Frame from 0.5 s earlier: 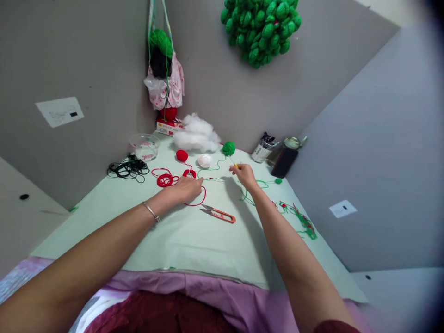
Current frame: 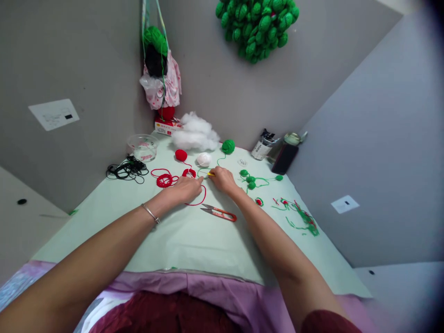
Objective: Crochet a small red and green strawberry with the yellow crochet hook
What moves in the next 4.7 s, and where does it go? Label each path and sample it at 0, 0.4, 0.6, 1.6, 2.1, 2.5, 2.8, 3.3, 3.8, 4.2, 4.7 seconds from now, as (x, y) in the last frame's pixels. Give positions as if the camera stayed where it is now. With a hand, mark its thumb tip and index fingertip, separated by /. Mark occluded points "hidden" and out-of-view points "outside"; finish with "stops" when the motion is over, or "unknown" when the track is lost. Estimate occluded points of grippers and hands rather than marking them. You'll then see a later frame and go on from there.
yellow crochet hook: (210, 174) (258, 166) (302, 183) (268, 228) (242, 236) (249, 228) (245, 233) (249, 232) (244, 237) (266, 250) (255, 275)
red yarn strand: hidden hidden (202, 191) (228, 231) (229, 210) (228, 228) (225, 229) (226, 226) (221, 225) (216, 225) (223, 231)
small red yarn scrap: (210, 177) (249, 169) (289, 189) hidden hidden hidden hidden hidden hidden hidden hidden
right hand: (207, 175)/(209, 171) (247, 166)/(247, 170) (292, 180)/(294, 179) (248, 226)/(249, 241) (222, 238)/(223, 243) (231, 227)/(230, 230) (226, 230)/(225, 233) (224, 226)/(226, 230) (228, 226)/(222, 229) (275, 234)/(244, 245) (233, 247)/(226, 242)

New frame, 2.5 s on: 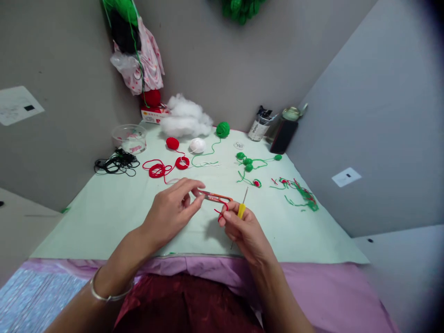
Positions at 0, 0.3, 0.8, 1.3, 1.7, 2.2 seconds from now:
yellow crochet hook: (241, 210) (238, 215) (241, 214) (237, 218) (258, 229) (246, 255)
red yarn strand: (221, 212) (217, 213) (218, 210) (212, 209) (208, 210) (214, 215)
left hand: (204, 197)/(208, 190) (219, 219)/(214, 228) (216, 215)/(213, 212) (210, 212)/(210, 218) (206, 208)/(202, 214) (212, 214)/(207, 220)
right hand: (222, 210)/(223, 213) (217, 214)/(218, 217) (215, 210)/(218, 214) (219, 210)/(214, 214) (266, 213)/(236, 227) (224, 230)/(216, 226)

